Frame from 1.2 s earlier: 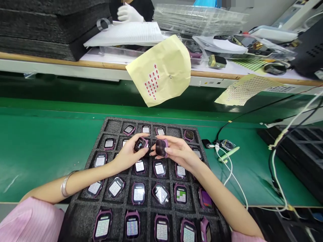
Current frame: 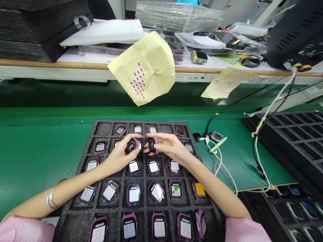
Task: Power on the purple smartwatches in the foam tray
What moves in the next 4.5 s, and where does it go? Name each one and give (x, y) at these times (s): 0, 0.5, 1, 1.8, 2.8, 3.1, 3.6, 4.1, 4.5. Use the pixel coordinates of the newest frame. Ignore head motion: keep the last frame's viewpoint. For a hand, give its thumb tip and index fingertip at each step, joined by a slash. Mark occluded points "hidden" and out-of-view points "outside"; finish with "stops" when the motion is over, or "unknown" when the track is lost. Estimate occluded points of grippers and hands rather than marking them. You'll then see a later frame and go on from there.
purple smartwatch: (152, 145) (157, 144) (153, 144) (155, 141) (166, 130) stops
purple smartwatch: (180, 130) (180, 130) (180, 130) (180, 130) (181, 131) (181, 131) (174, 130) (150, 137) (152, 147)
right hand: (154, 146)/(147, 134) (157, 146)/(151, 134) (157, 144)/(147, 133) (156, 142)/(151, 130) (164, 134)/(163, 123) (180, 128)/(180, 128) (172, 126)/(171, 126) (155, 135)/(149, 126) (157, 148)/(149, 136)

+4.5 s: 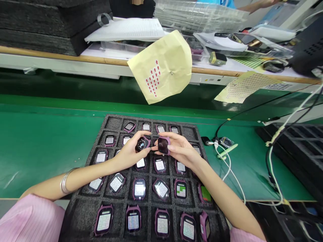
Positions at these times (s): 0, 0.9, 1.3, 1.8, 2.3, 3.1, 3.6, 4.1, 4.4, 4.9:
purple smartwatch: (164, 145) (165, 145) (165, 146) (165, 144) (166, 144) (164, 143) (166, 144) (166, 140) (168, 142) (170, 144)
left hand: (148, 148)/(151, 135) (144, 147)/(146, 140) (145, 148)/(147, 141) (145, 149)/(147, 143) (147, 149)/(146, 141) (145, 142)/(150, 132) (149, 144)/(152, 134) (149, 140)/(152, 134) (150, 145)/(152, 134) (150, 148)/(150, 136)
right hand: (168, 147)/(160, 135) (167, 147)/(160, 137) (166, 148)/(160, 137) (165, 148)/(160, 138) (167, 147)/(160, 137) (166, 142)/(158, 133) (165, 143)/(159, 134) (170, 142)/(163, 127) (170, 144)/(164, 131) (173, 145)/(164, 133)

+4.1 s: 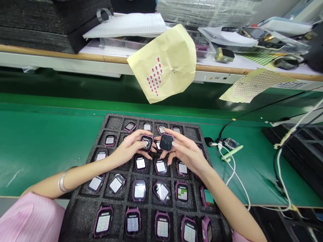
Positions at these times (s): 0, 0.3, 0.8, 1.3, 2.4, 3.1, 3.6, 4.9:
purple smartwatch: (146, 143) (145, 143) (143, 142) (138, 143) (142, 142) (142, 142) (147, 144) (143, 146)
purple smartwatch: (167, 142) (169, 144) (171, 147) (170, 146) (169, 147) stops
left hand: (149, 142)/(153, 135) (150, 147)/(152, 135) (151, 149)/(151, 137) (146, 148)/(147, 140) (147, 148)/(150, 139) (150, 151)/(151, 135) (147, 147)/(153, 134) (148, 151)/(150, 144)
right hand: (171, 143)/(164, 128) (172, 145)/(166, 132) (174, 147)/(165, 134) (173, 146)/(165, 133) (169, 148)/(162, 136) (169, 147)/(161, 134) (166, 147)/(161, 134) (167, 153)/(160, 138)

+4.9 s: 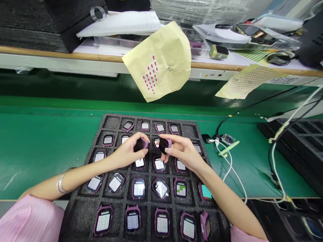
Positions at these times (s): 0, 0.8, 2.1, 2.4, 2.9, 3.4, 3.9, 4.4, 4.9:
left hand: (146, 149)/(148, 142) (145, 149)/(150, 140) (145, 148)/(149, 140) (145, 148)/(150, 139) (144, 149)/(150, 140) (147, 145)/(150, 133) (146, 146)/(152, 133) (147, 150)/(150, 140) (147, 149)/(150, 138)
right hand: (165, 150)/(158, 135) (163, 148)/(155, 136) (163, 148)/(156, 135) (163, 147)/(156, 135) (165, 148)/(157, 135) (164, 143)/(158, 133) (164, 144)/(159, 130) (164, 148)/(157, 135) (162, 149)/(154, 136)

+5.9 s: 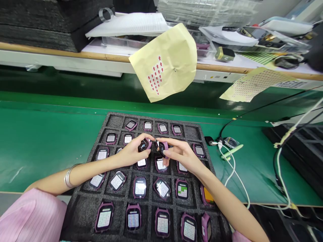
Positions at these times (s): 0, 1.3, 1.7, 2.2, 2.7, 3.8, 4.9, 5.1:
left hand: (148, 150)/(154, 141) (147, 146)/(151, 138) (147, 149)/(152, 140) (150, 145)/(150, 133) (148, 144)/(153, 133) (149, 149)/(151, 140) stops
right hand: (163, 152)/(155, 140) (164, 150)/(157, 138) (165, 150)/(159, 137) (166, 148)/(159, 134) (167, 145)/(163, 133) (165, 152)/(158, 137) stops

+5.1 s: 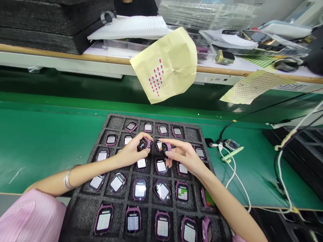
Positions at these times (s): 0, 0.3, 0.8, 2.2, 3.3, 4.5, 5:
left hand: (148, 148)/(152, 140) (148, 148)/(151, 141) (147, 148)/(152, 140) (151, 145)/(155, 134) (149, 148)/(157, 135) (152, 149)/(151, 139) (148, 148)/(149, 141)
right hand: (165, 152)/(159, 139) (166, 151)/(160, 138) (165, 151)/(159, 139) (167, 146)/(163, 137) (167, 146)/(164, 138) (171, 142)/(164, 133) (171, 142)/(164, 133)

